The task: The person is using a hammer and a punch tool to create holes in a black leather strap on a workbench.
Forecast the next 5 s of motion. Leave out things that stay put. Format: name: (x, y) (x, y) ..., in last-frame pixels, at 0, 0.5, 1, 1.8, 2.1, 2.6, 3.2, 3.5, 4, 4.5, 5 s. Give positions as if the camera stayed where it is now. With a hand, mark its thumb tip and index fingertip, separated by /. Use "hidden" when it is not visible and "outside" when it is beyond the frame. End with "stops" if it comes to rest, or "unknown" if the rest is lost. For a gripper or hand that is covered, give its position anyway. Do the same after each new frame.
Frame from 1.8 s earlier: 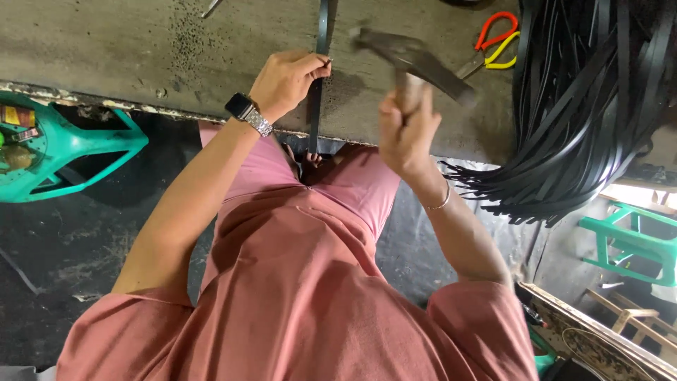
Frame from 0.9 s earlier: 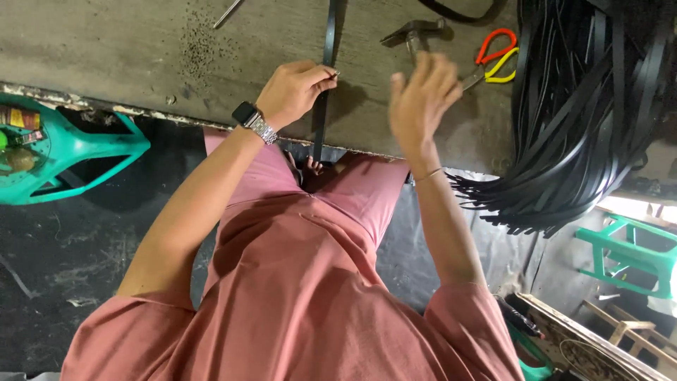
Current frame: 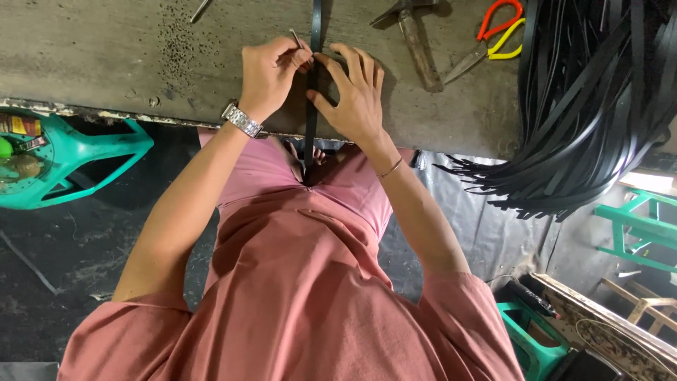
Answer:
wooden-handled hammer: (415, 38) (415, 38) (416, 34) (363, 82) (429, 37) (423, 38) (423, 38) (423, 38) (423, 38) (424, 33) (360, 63)
thin metal hole punch: (300, 44) (306, 48) (318, 58) (319, 61) (322, 62) (311, 54) (300, 42) (301, 43) (303, 43) (316, 56) (315, 60)
left hand: (311, 49)/(311, 55) (309, 52)/(313, 58) (319, 67)/(323, 67) (323, 67)/(321, 66) (324, 70)/(322, 70) (314, 57)/(317, 63) (309, 47)/(310, 53) (307, 47)/(312, 54) (307, 50)/(314, 54) (317, 64)/(320, 66) (319, 64)/(320, 64)
right hand: (310, 91)/(321, 61) (309, 90)/(321, 62) (413, 57)/(427, 47) (364, 106)/(372, 114) (415, 53)/(435, 59) (315, 79)/(326, 64) (312, 91)/(316, 60) (311, 90)/(316, 60) (311, 90)/(318, 64) (419, 48)/(433, 48) (369, 88)/(382, 99)

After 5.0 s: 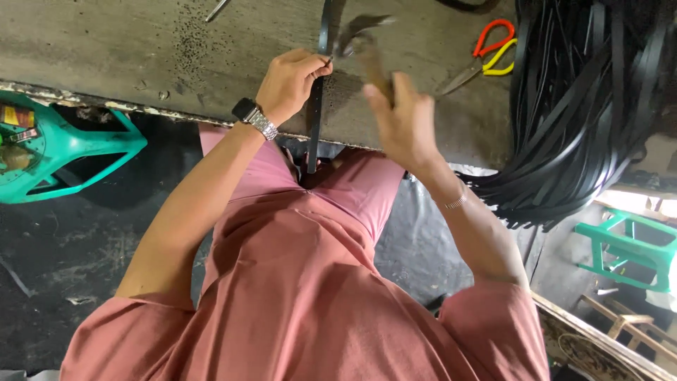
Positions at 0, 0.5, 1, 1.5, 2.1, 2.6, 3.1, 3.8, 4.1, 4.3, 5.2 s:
wooden-handled hammer: (374, 66) (427, 49) (428, 45) (428, 45) (428, 45) (428, 45) (423, 41) (367, 74) (372, 73) (417, 64) (423, 45)
thin metal hole punch: (327, 62) (329, 67) (327, 62) (310, 41) (314, 45) (315, 45) (323, 56) (325, 62) (325, 57) (323, 60) (307, 40)
left hand: (331, 66)/(332, 67) (329, 66)/(327, 69) (327, 66)/(330, 64) (319, 46)/(319, 52) (316, 53)/(323, 54) (318, 51)/(324, 57) (322, 64)/(328, 65) (322, 64)/(329, 66) (328, 63)/(330, 66) (327, 64)/(328, 68) (312, 38)/(314, 45)
right hand: (380, 90)/(392, 102) (408, 63)/(425, 73) (323, 80)/(324, 55) (315, 92)/(324, 57) (315, 91)/(325, 57) (315, 91)/(326, 60) (414, 55)/(437, 43) (369, 97)/(384, 103) (377, 99)/(380, 93) (400, 85)/(419, 96) (319, 91)/(325, 69)

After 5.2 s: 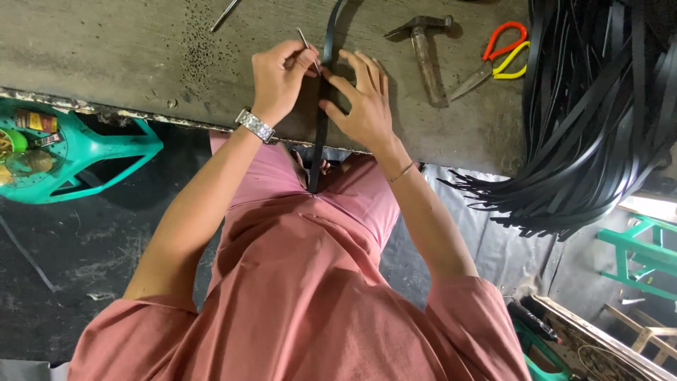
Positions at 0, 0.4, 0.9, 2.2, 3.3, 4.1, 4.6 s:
wooden-handled hammer: (424, 53) (424, 53) (424, 53) (403, 74) (435, 51) stops
thin metal hole punch: (309, 50) (317, 56) (323, 58) (329, 65) (307, 49) (319, 54) (330, 64)
left hand: (313, 48)/(316, 55) (324, 62)/(327, 64) (325, 68)/(331, 67) (334, 74)/(328, 83) (315, 48)/(315, 53) (322, 59)/(327, 61) (328, 71)/(329, 71)
right hand: (322, 99)/(328, 78) (321, 101)/(330, 71) (330, 95)/(341, 61) (396, 101)/(413, 110) (320, 90)/(326, 65) (319, 94)/(330, 57) (359, 71)/(375, 39)

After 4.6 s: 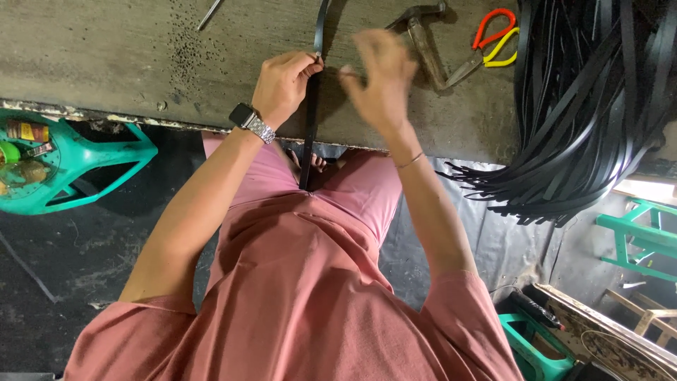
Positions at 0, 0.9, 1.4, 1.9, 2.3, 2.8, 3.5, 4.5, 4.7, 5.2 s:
wooden-handled hammer: (423, 42) (439, 69) (408, 41) (419, 47) (419, 47) (419, 47) (419, 47) (418, 40) (347, 71) (332, 103)
thin metal hole punch: (317, 60) (315, 59) (315, 60) (316, 63) (288, 36) (300, 43) (302, 46) (319, 60) (316, 63) (308, 71)
left hand: (316, 67)/(317, 67) (319, 65)/(317, 68) (319, 68)/(318, 67) (319, 67)/(315, 69) (291, 32)/(297, 35) (307, 46)/(309, 51) (309, 51)/(313, 52) (316, 66)/(319, 65) (314, 62)/(318, 67) (305, 66)/(309, 73)
right hand: (347, 66)/(362, 33) (394, 90)/(412, 84) (401, 56)/(420, 52) (327, 81)/(315, 51) (310, 86)/(314, 56) (306, 93)/(313, 58) (308, 94)/(314, 59) (404, 61)/(413, 74) (344, 98)/(352, 104) (348, 117)/(366, 128)

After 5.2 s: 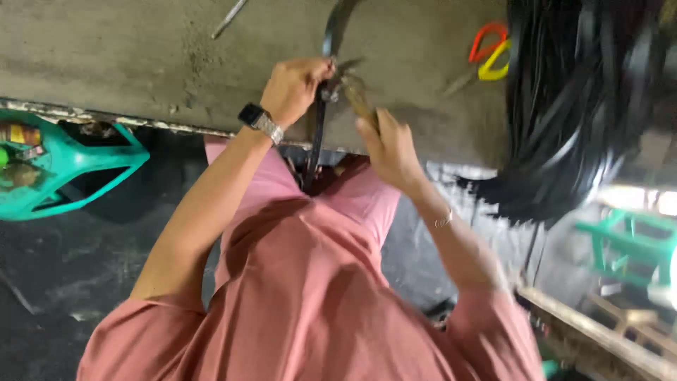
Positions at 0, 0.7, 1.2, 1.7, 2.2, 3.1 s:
wooden-handled hammer: (355, 97) (434, 48) stops
thin metal hole punch: (330, 67) (340, 56) (340, 54) (321, 37) (328, 38) (334, 44)
single black leather strap: (322, 97) (322, 97) (322, 97) (333, 76) stops
left hand: (328, 62)/(332, 68) (339, 62)/(341, 60) (342, 62)/(339, 58) (330, 37)/(329, 40) (335, 43)/(337, 44) (340, 52)/(339, 52)
right hand: (371, 112)/(387, 123) (414, 71)/(424, 85) (349, 74)/(349, 39) (327, 91)/(337, 55) (327, 92)/(340, 45) (326, 91)/(340, 45)

